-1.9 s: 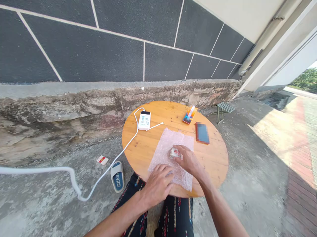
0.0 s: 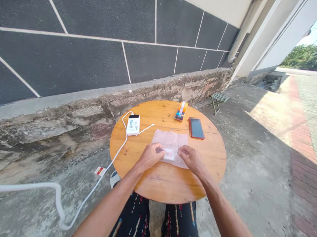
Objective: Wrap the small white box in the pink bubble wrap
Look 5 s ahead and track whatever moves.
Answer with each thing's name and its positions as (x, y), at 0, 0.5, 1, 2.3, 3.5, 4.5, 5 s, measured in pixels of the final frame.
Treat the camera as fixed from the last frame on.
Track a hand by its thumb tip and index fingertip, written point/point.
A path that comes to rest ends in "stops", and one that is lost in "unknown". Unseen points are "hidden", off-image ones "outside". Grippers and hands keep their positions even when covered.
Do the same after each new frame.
small white box with red logo: (169, 154) (169, 154) (169, 154) (166, 161) (168, 161) (169, 159) (170, 163)
pink bubble wrap sheet: (169, 148) (171, 151) (172, 152) (167, 152) (173, 151) (175, 151) (177, 156)
left hand: (163, 152)/(164, 153) (165, 155)/(165, 155) (164, 155)/(164, 158) (147, 162)/(144, 161) (162, 159)/(162, 160) (166, 165)/(173, 167) (165, 166)/(169, 170)
right hand: (180, 152)/(179, 153) (181, 156)/(180, 155) (182, 156)/(180, 156) (171, 165)/(168, 162) (171, 165)/(169, 162) (171, 164)/(170, 154) (194, 164)/(193, 162)

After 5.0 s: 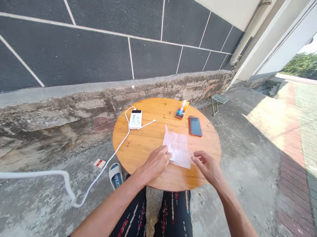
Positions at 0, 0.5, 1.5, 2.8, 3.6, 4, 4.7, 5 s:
pink bubble wrap sheet: (177, 149) (175, 148) (174, 147) (169, 141) (170, 142) (171, 144) stops
left hand: (165, 158)/(168, 162) (163, 160)/(171, 161) (165, 158)/(170, 161) (165, 156)/(172, 148) (163, 157)/(167, 156) (167, 155)/(167, 156) (168, 155)/(172, 154) (168, 155)/(173, 152)
right hand: (191, 157)/(191, 156) (186, 156)/(190, 155) (183, 155)/(188, 148) (170, 152)/(174, 142) (170, 159)/(171, 143) (177, 159)/(174, 143) (178, 145)/(173, 146) (173, 144)/(171, 148)

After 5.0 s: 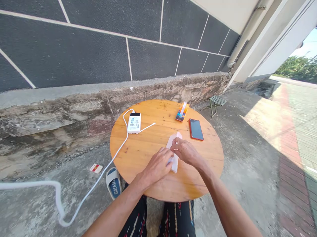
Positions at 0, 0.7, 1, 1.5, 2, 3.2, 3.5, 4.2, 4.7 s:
small white box with red logo: hidden hidden hidden hidden hidden (171, 164) (171, 164) (171, 161) (170, 157)
pink bubble wrap sheet: (174, 151) (173, 149) (173, 151) (173, 151) (173, 152) (171, 157) (171, 157) (171, 154) (171, 152)
left hand: (170, 162)/(175, 159) (171, 162)/(175, 164) (172, 162)/(174, 164) (171, 162)/(177, 163) (171, 167)/(178, 167) (169, 152)/(165, 157) (167, 153)/(166, 156) (168, 151)/(165, 154) (170, 164)/(171, 149)
right hand: (175, 150)/(172, 153) (182, 150)/(177, 149) (175, 150)/(170, 149) (181, 160)/(176, 153) (176, 174)/(175, 161) (176, 172)/(173, 164) (176, 172)/(174, 164) (175, 164)/(174, 159) (174, 156)/(173, 159)

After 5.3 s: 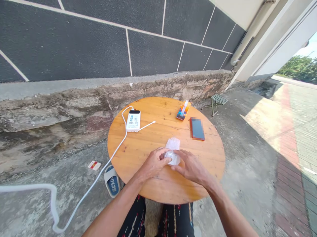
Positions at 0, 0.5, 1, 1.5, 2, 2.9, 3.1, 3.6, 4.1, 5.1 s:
small white box with red logo: (171, 158) (171, 162) (170, 161) (169, 171) (170, 168) (171, 160) stops
pink bubble wrap sheet: (172, 152) (171, 161) (170, 160) (169, 164) (170, 164) (171, 159) stops
left hand: (170, 159)/(174, 152) (170, 169)/(170, 155) (167, 167)/(170, 156) (166, 154)/(162, 161) (165, 157)/(163, 160) (172, 162)/(174, 152) stops
right hand: (173, 163)/(172, 153) (173, 171)/(172, 169) (172, 168)/(170, 164) (173, 179)/(170, 166) (172, 176)/(172, 169) (173, 157)/(171, 157) (178, 153)/(176, 152) (176, 164)/(173, 157) (175, 164)/(172, 157) (176, 150)/(176, 152)

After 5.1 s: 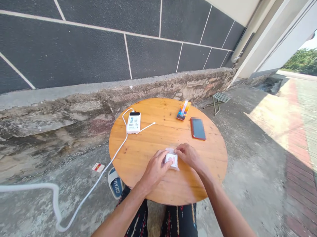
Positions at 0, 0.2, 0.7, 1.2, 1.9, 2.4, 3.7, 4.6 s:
left hand: (170, 161)/(171, 152) (170, 160)/(171, 152) (170, 161)/(172, 152) (170, 161)/(172, 152) (170, 161)/(170, 152) (169, 161)/(169, 152) (167, 163)/(170, 146) (165, 159)/(166, 146)
right hand: (177, 150)/(177, 152) (177, 152)/(176, 153) (171, 147)/(171, 141) (172, 148)/(171, 142) (173, 151)/(171, 152) (173, 158)/(166, 158) (176, 163)/(179, 148) (178, 163)/(181, 148)

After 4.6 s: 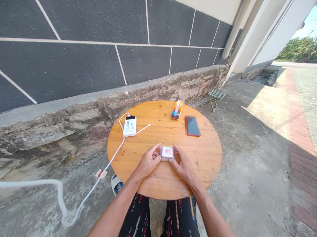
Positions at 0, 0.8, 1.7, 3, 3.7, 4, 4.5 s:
left hand: (160, 158)/(160, 145) (157, 159)/(158, 151) (157, 161)/(161, 152) (161, 158)/(162, 155) (158, 158)/(158, 158) stops
right hand: (172, 160)/(175, 146) (182, 170)/(180, 161) (181, 164)/(180, 158) (175, 170)/(174, 157) (166, 156)/(165, 155) (165, 152)/(165, 155) (169, 141)/(168, 144)

